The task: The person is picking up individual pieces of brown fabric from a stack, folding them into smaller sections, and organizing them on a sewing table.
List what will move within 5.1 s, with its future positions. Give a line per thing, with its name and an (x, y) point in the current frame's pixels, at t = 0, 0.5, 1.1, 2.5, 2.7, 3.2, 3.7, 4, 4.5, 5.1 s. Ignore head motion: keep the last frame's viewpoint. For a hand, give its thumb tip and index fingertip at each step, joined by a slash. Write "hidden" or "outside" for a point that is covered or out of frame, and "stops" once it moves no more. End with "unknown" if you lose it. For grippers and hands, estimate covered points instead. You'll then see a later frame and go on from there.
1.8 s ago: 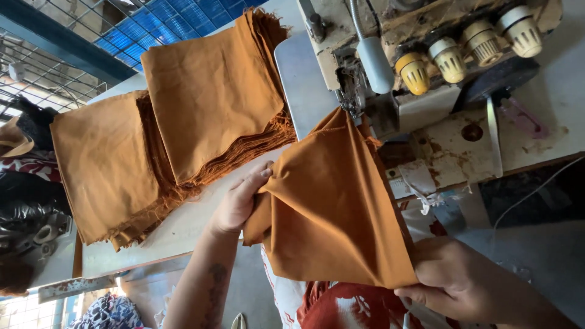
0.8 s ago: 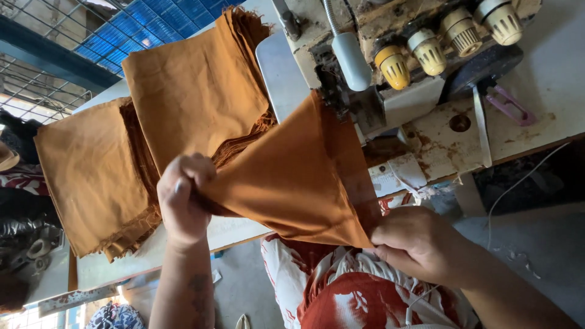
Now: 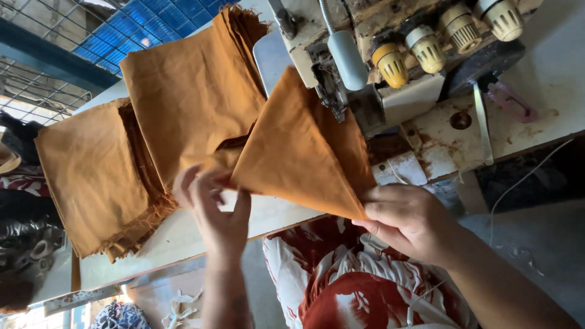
brown fabric piece: (302, 151) (289, 105) (319, 185) outside outside outside outside (177, 237) (71, 58) (190, 101)
left hand: (257, 183)/(241, 187) (323, 145)/(298, 112) (369, 232)/(298, 197) outside outside outside outside outside outside (177, 196)/(174, 182)
right hand: (358, 220)/(363, 224) (358, 187)/(354, 179) (368, 189)/(338, 160) outside outside outside outside (113, 139)/(231, 156) outside (254, 121)/(252, 124)

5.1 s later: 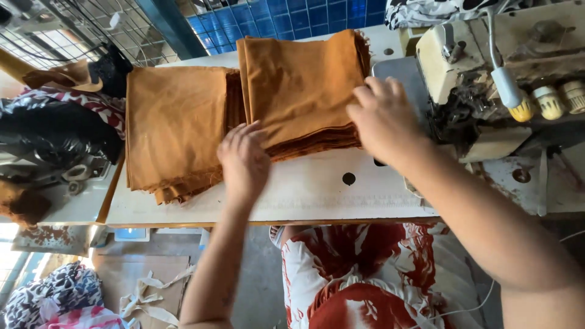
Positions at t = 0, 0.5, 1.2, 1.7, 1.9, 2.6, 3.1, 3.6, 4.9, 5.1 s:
brown fabric piece: (300, 87) (304, 89) (303, 101) stops
brown fabric piece: (175, 123) (175, 123) (175, 123) (175, 123) (175, 123) (166, 132) (168, 154) (306, 317) (358, 258) (372, 255)
left hand: (264, 159)/(271, 144) (261, 71)/(255, 60) (229, 74)/(215, 53) (222, 172)/(214, 163) (213, 173)/(213, 168) (215, 159)/(216, 161) (207, 174)/(206, 169) (278, 279)/(268, 287) (358, 244)/(360, 243) (371, 255)/(360, 243)
right hand: (359, 119)/(353, 121) (326, 174)/(302, 150) (321, 173)/(313, 138) (323, 182)/(309, 146) (321, 186)/(309, 151) (319, 188)/(307, 152) (309, 194)/(302, 162) (330, 263)/(324, 259) (360, 241)/(357, 234) (379, 242)/(382, 244)

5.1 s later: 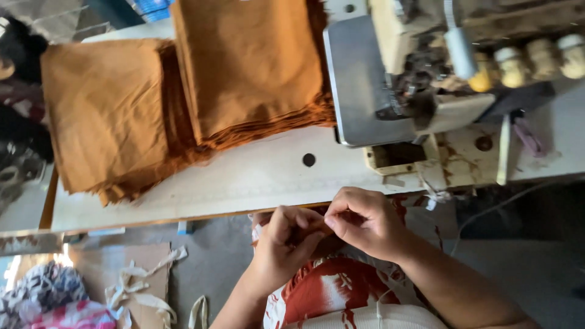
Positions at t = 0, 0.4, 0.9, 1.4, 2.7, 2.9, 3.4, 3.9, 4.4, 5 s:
brown fabric piece: (320, 233) (361, 233) (388, 229) (399, 233) (336, 255) (346, 243) (349, 294) (357, 272) (365, 253) (310, 226)
pink thread snips: (527, 137) (535, 135) (542, 132) (405, 212) (530, 139) stops
left hand: (319, 233)/(306, 223) (352, 235)/(367, 220) (374, 235)/(384, 203) (386, 242)/(395, 198) (318, 265)/(313, 253) (354, 246)/(343, 234) (356, 290)/(329, 242) (312, 252)/(313, 240) (310, 256)/(308, 233) (244, 201)/(247, 189)
right hand: (327, 219)/(329, 221) (486, 144)/(498, 145) (541, 158)/(532, 145) (399, 213)/(411, 206) (368, 300)/(374, 300) (352, 303)/(349, 294) (363, 283)/(362, 283) (376, 267)/(372, 248) (353, 209)/(357, 210) (346, 208)/(347, 202)

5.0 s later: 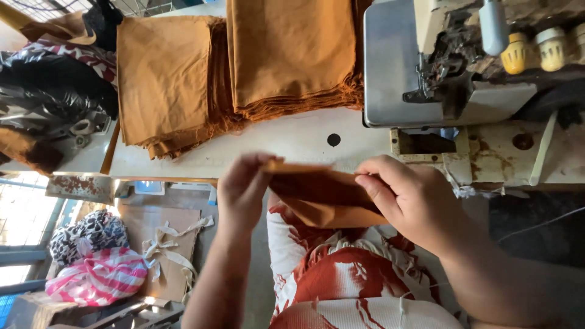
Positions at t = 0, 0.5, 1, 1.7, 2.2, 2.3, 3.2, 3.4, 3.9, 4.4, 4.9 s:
brown fabric piece: (324, 196) (372, 146) (385, 133) (390, 112) (377, 111) (393, 118) (382, 147) (382, 142) (385, 144) (382, 123) (378, 126)
left hand: (267, 166)/(271, 156) (399, 73)/(396, 63) (402, 46)/(407, 56) (392, 81)/(407, 47) (370, 112)/(364, 100) (377, 187)/(386, 192) (334, 161)/(341, 161) (337, 161)/(352, 159) (313, 117)/(330, 143) (309, 107)/(313, 114) (316, 121)/(305, 134)
right hand: (360, 182)/(362, 177) (427, 153)/(433, 145) (445, 135)/(438, 125) (433, 134)/(427, 118) (431, 150)/(427, 139) (410, 174)/(410, 147) (425, 223)/(422, 226) (410, 218)/(435, 226) (413, 220)/(435, 228) (411, 211)/(423, 217) (409, 192)/(416, 189)

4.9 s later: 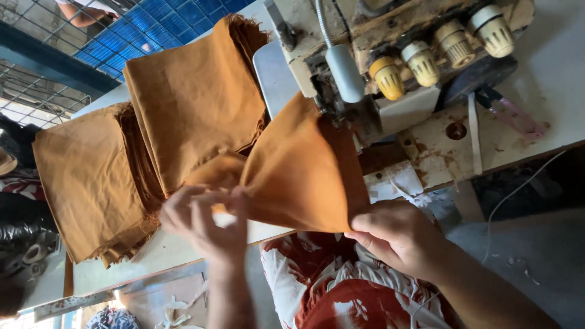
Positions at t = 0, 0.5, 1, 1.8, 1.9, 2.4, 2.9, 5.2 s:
brown fabric piece: (297, 174) (271, 104) (313, 192) (393, 197) (390, 208) outside outside (121, 47)
left hand: (236, 188)/(229, 207) (303, 140)/(284, 108) (374, 227)/(371, 206) (395, 181)/(378, 151) (374, 201)/(371, 204) outside outside (30, 97)/(36, 109)
right hand: (349, 236)/(356, 230) (349, 207)/(343, 184) (375, 165)/(382, 180) (434, 141)/(448, 153) (446, 183)/(437, 183) outside (282, 245)/(268, 216) outside/(174, 17)

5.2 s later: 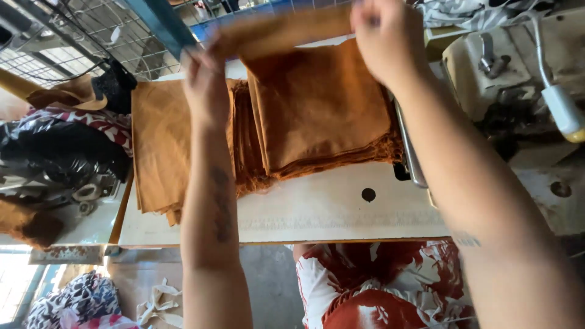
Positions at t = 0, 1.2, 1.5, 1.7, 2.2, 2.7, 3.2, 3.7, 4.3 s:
brown fabric piece: (288, 32) (316, 92) (316, 89) (315, 91) (312, 100) (315, 108) stops
brown fabric piece: (165, 142) (165, 142) (165, 142) (165, 142) (165, 142) (165, 142) (180, 141) (179, 138) (229, 191)
left hand: (208, 50)/(204, 61) (255, 51)/(243, 48) (254, 56)/(254, 34) (263, 63)/(259, 53) (290, 178)/(278, 154) (225, 188)/(222, 185) (209, 194)/(210, 185) (213, 185)/(216, 177) (267, 247)/(282, 236)
right hand: (365, 1)/(368, 20) (397, 128)/(382, 137) (392, 125)/(381, 138) (390, 126)/(380, 137) (371, 136)/(372, 141) (371, 139)/(376, 149) (366, 143)/(369, 147) (363, 146)/(363, 147) (359, 235)/(347, 216)

